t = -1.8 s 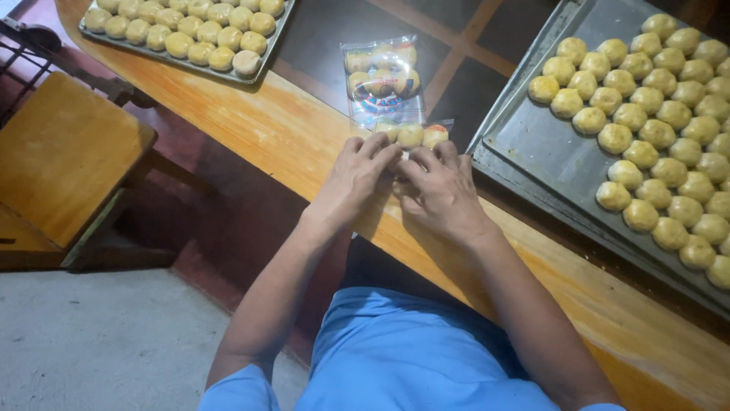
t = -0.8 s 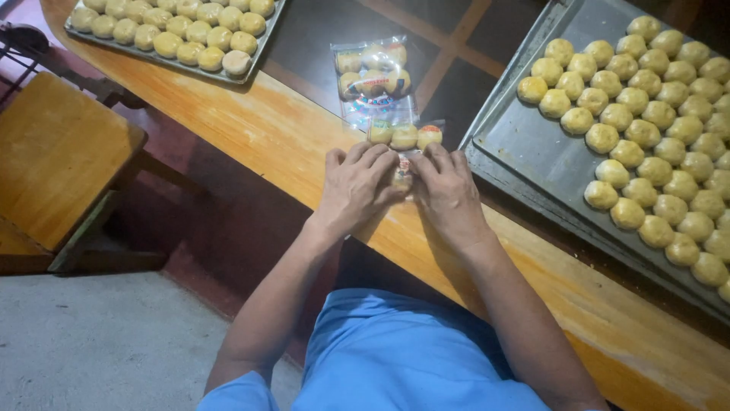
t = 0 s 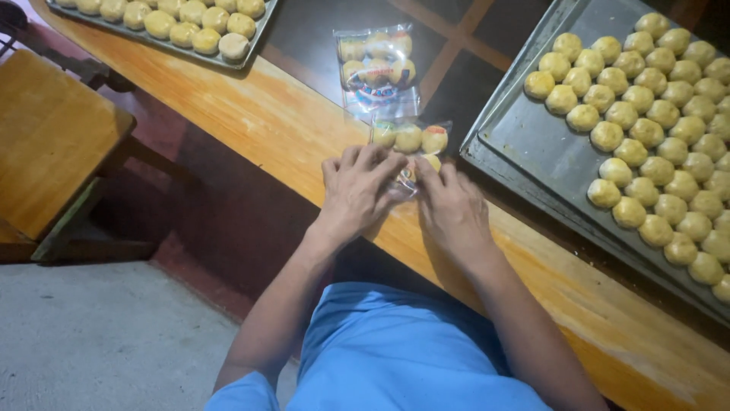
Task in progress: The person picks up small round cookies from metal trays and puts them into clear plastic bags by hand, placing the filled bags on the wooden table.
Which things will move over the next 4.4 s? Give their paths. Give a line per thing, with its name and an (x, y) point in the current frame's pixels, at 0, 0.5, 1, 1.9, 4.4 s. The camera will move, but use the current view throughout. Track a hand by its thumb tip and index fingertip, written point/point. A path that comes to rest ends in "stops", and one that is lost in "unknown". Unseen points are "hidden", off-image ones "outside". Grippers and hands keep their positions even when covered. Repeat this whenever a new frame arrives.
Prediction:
left hand: (403, 198)/(403, 164) (408, 191)/(402, 155) (387, 185)/(379, 160) (377, 187)/(388, 179) (464, 114)/(472, 111)
right hand: (419, 195)/(417, 168) (421, 184)/(423, 170) (404, 181)/(407, 161) (417, 177)/(420, 175) outside

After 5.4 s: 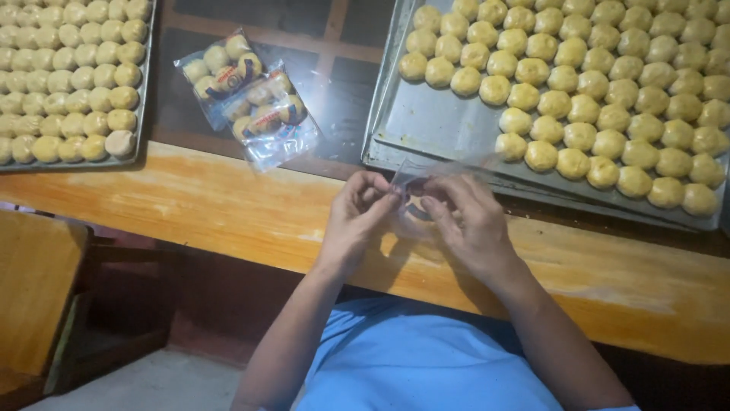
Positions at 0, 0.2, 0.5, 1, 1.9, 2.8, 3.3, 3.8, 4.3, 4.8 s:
clear printed cookie bag: (417, 203) (400, 207) (388, 225) (290, 178) (342, 203) (333, 200) (335, 191) (328, 196) (328, 196) (330, 201)
pair of round golden cookies: (427, 70) (427, 70) (427, 70) (427, 70) (413, 95) (393, 229) (393, 219) (382, 218) (372, 210) hidden
round golden cookie: (465, 81) (465, 81) (465, 81) (465, 81) (468, 98) (470, 110) stops
left hand: (403, 195)/(394, 183) (395, 207)/(379, 177) (390, 214)/(373, 218) (316, 187)/(309, 201) (368, 246)/(370, 211) (368, 223)/(361, 191) (365, 226)/(362, 190) (354, 230)/(355, 190) (358, 222)/(355, 188) (378, 221)/(363, 188)
right hand: (419, 201)/(426, 190) (412, 201)/(411, 187) (404, 213)/(404, 202) (386, 186)/(380, 176) (395, 105)/(407, 81) (374, 241)/(383, 212) (393, 240)/(404, 212) (385, 230)/(395, 211) (369, 230)/(381, 208) (457, 124)/(469, 101)

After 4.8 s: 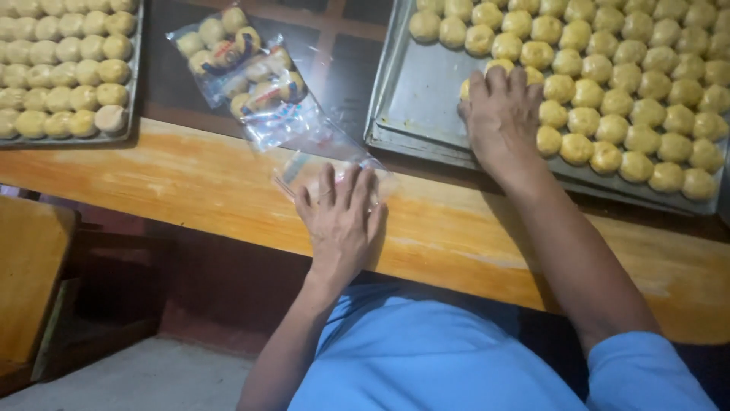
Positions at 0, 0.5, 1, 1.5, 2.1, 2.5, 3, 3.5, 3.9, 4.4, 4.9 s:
clear printed cookie bag: (333, 180) (331, 174) (304, 182) (294, 185) (291, 186) (289, 190) (294, 201) (312, 191) (328, 180) (327, 173) (323, 174)
pair of round golden cookies: hidden hidden hidden hidden hidden hidden (262, 187) (281, 181) (300, 173) (297, 165) (290, 172)
round golden cookie: (472, 90) (385, 205) (345, 200) (326, 195) (316, 186) (310, 180) (301, 172) (313, 156) (325, 142) (321, 132) (313, 141)
round golden cookie: (424, 26) (424, 26) (424, 26) (424, 26) (424, 26) (424, 26) (424, 26) (424, 26) (424, 26) (422, 24) (409, 87)
round golden cookie: (453, 32) (453, 32) (453, 32) (453, 32) (453, 32) (453, 32) (453, 32) (453, 32) (453, 32) (448, 27) (448, 86)
round golden cookie: (479, 40) (479, 40) (479, 40) (479, 40) (479, 40) (479, 40) (479, 40) (479, 40) (482, 27) (478, 41) (472, 56)
left hand: (381, 202)/(367, 167) (367, 201)/(368, 174) (342, 216)/(345, 189) (331, 210)/(326, 184) (329, 208)/(324, 181) (303, 218)/(302, 209) (292, 235)/(287, 208) (319, 229)/(323, 189) (357, 209)/(356, 174) (357, 201)/(356, 171) (357, 203)/(352, 173)
right hand: (462, 106)/(475, 82) (373, 220)/(392, 191) (344, 216)/(357, 199) (337, 209)/(345, 202) (334, 198)/(340, 191) (336, 206)/(340, 206) (355, 222)/(324, 184) (379, 197)/(366, 178) (469, 45)/(470, 11) (420, 35)/(431, 16) (403, 99)/(419, 78)

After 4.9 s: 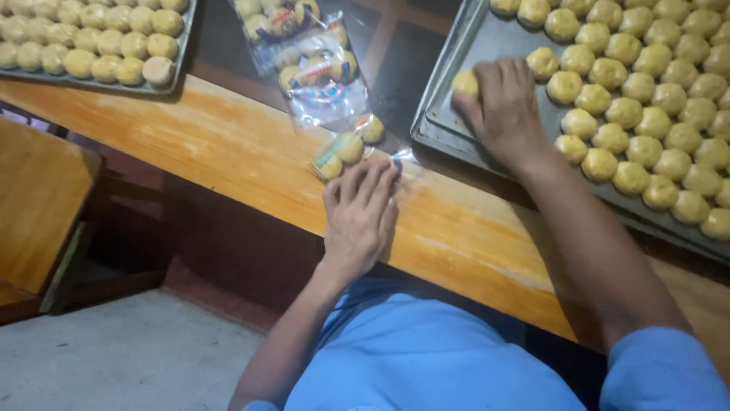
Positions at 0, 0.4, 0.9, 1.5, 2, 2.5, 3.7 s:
clear printed cookie bag: (365, 162) (373, 168) (377, 171) (374, 171) (373, 177) (375, 174) (351, 161)
pair of round golden cookies: (339, 156) (347, 163) (347, 165) (348, 167) (343, 170) (346, 166) (332, 141)
round golden cookie: (368, 128) (377, 135) (378, 137) (379, 138) (373, 143) (379, 140) (370, 128)
round golden cookie: (465, 86) (415, 207) hidden hidden hidden hidden (327, 168)
round golden cookie: (508, 91) (500, 151) (498, 153) (414, 201) hidden hidden (356, 167)
round golden cookie: (542, 63) (542, 63) (542, 63) (542, 63) (520, 74) (425, 212) (379, 154)
left hand: (395, 197)/(395, 166) (400, 202)/(400, 168) (400, 200)/(400, 170) (399, 202)/(395, 170) (416, 205)/(408, 178) (409, 207)/(412, 179) (350, 200)/(358, 189)
right hand: (456, 97)/(478, 79) (405, 222)/(419, 199) (487, 165)/(501, 140) (419, 211)/(421, 204) (510, 79)/(523, 62) (412, 231)/(434, 209) (392, 191)/(383, 177)

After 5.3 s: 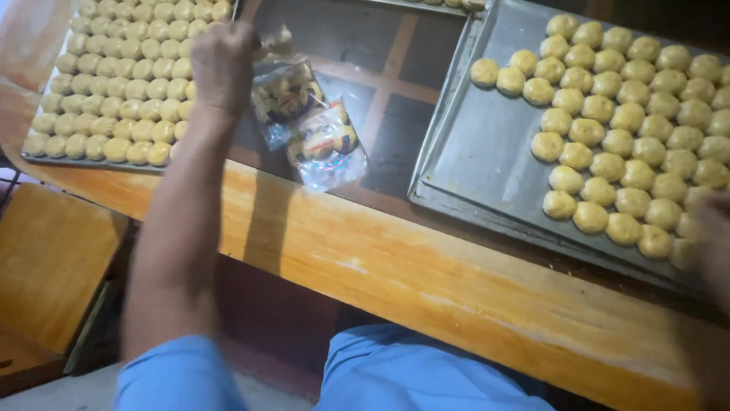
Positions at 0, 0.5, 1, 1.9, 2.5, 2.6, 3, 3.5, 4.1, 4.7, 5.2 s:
clear printed cookie bag: (269, 48) (262, 74) stops
clear printed cookie bag: hidden hidden hidden (433, 270) (418, 276) (409, 268) (412, 241) (339, 234) (376, 230) (380, 218) (367, 224)
round golden cookie: (485, 72) (485, 72) (485, 72) (485, 72) (485, 72) (485, 72) (485, 72) (485, 72) (474, 65) (453, 133) (411, 250)
left hand: (253, 46)/(252, 52) (376, 215)/(378, 204) (411, 237)/(413, 212) (403, 247)/(398, 254) (404, 278)/(402, 272) (408, 277)/(395, 271) (414, 257)/(394, 262) (353, 248)/(322, 225) (375, 264)/(380, 242) (384, 249)/(392, 225) (397, 256)/(396, 225)

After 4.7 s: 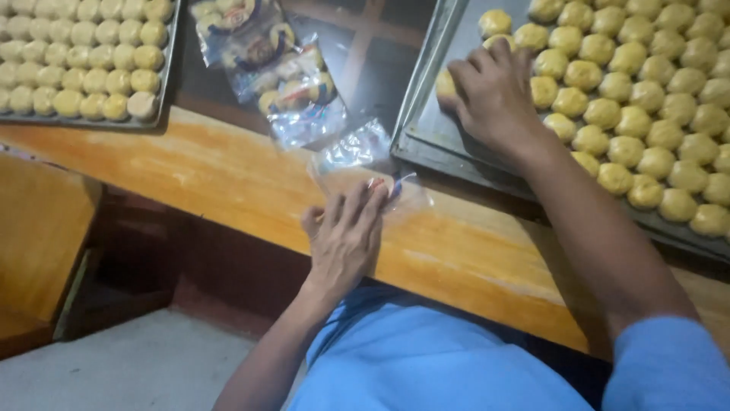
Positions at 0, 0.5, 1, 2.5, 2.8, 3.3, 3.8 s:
clear printed cookie bag: (367, 180) (354, 187) (358, 192) (334, 192) (335, 194) (328, 189) (336, 193)
round golden cookie: (448, 86) (401, 216) hidden hidden hidden hidden (300, 182)
pair of round golden cookies: (514, 42) (514, 42) (508, 48) (386, 225) (383, 216) (344, 203) (333, 167)
left hand: (372, 214)/(381, 188) (386, 221)/(384, 188) (387, 222)/(384, 191) (374, 224)/(370, 190) (377, 228)/(378, 198) (350, 219)/(351, 208) (316, 225)/(328, 194)
right hand: (443, 99)/(458, 76) (395, 232)/(402, 203) (482, 90)/(483, 76) (389, 243)/(391, 207) (384, 231)/(387, 191) (374, 211)/(375, 210) (381, 215)/(366, 177)

